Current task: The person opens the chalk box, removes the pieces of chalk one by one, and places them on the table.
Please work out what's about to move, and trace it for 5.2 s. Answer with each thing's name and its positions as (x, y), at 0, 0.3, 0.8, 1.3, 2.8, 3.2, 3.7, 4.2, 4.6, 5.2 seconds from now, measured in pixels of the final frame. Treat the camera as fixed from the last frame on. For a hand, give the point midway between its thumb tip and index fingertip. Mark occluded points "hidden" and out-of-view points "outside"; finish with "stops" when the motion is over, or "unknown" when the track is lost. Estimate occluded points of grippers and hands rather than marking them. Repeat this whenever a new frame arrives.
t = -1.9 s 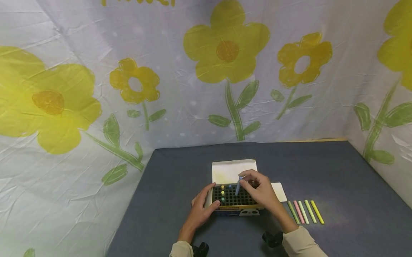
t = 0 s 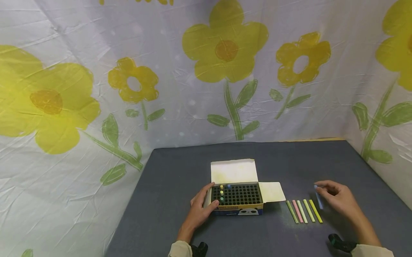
light blue chalk stick: (319, 198) (321, 203) (322, 209) stops
right hand: (309, 186) (310, 191) (311, 197) (311, 199) (261, 176) (251, 178) (239, 182) (230, 187) (228, 187) (226, 187)

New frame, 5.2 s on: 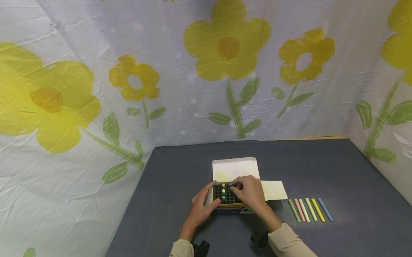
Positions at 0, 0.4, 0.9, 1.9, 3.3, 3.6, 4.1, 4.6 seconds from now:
dark blue chalk stick: (230, 185) (231, 185) (231, 185) (231, 182) (250, 187) (258, 188) (274, 189) (292, 192)
right hand: (228, 186) (227, 186) (226, 186) (226, 181) (246, 178) (254, 178) (269, 180) (287, 182)

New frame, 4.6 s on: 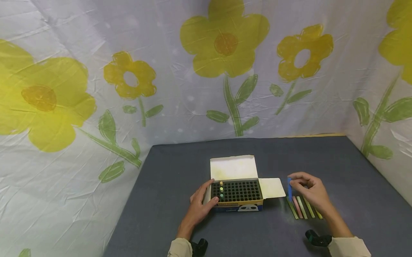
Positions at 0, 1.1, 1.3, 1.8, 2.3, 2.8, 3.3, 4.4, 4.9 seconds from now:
dark blue chalk stick: (290, 189) (325, 198) (325, 202) (328, 205) stops
right hand: (285, 180) (314, 187) (316, 191) (316, 194) (317, 192) (305, 181) (285, 178) (252, 180) (234, 187)

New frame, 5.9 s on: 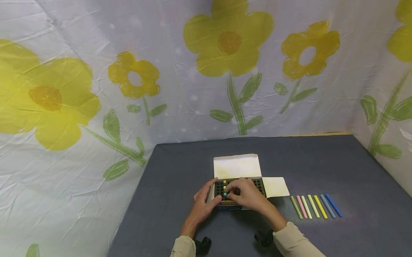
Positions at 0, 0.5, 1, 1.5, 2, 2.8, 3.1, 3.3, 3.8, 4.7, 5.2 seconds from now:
teal green chalk stick: (225, 194) (224, 194) (225, 194) (224, 193) (225, 190) (245, 188) (256, 188) (265, 188) (292, 190) (332, 199) (338, 203)
right hand: (222, 193) (220, 194) (220, 193) (220, 192) (221, 186) (241, 178) (252, 177) (261, 177) (286, 178) (322, 188) (325, 192)

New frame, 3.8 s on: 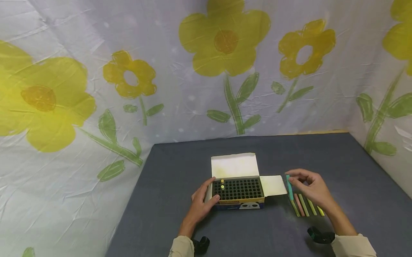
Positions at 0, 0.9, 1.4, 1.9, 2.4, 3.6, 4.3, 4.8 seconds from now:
teal green chalk stick: (290, 188) (330, 196) (336, 201) stops
right hand: (284, 177) (320, 186) (323, 190) (322, 191) (319, 185) (261, 178) (231, 183) (220, 186)

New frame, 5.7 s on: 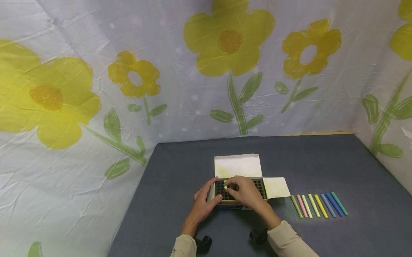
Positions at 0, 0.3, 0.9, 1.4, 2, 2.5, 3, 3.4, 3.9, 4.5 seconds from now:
pale yellow chalk stick: (226, 187) (225, 187) (225, 186) (226, 182) (246, 182) (268, 183) (296, 188) (322, 189) (343, 198) (345, 202)
right hand: (222, 188) (221, 187) (220, 186) (223, 177) (242, 173) (264, 173) (290, 177) (315, 179) (332, 186) (331, 190)

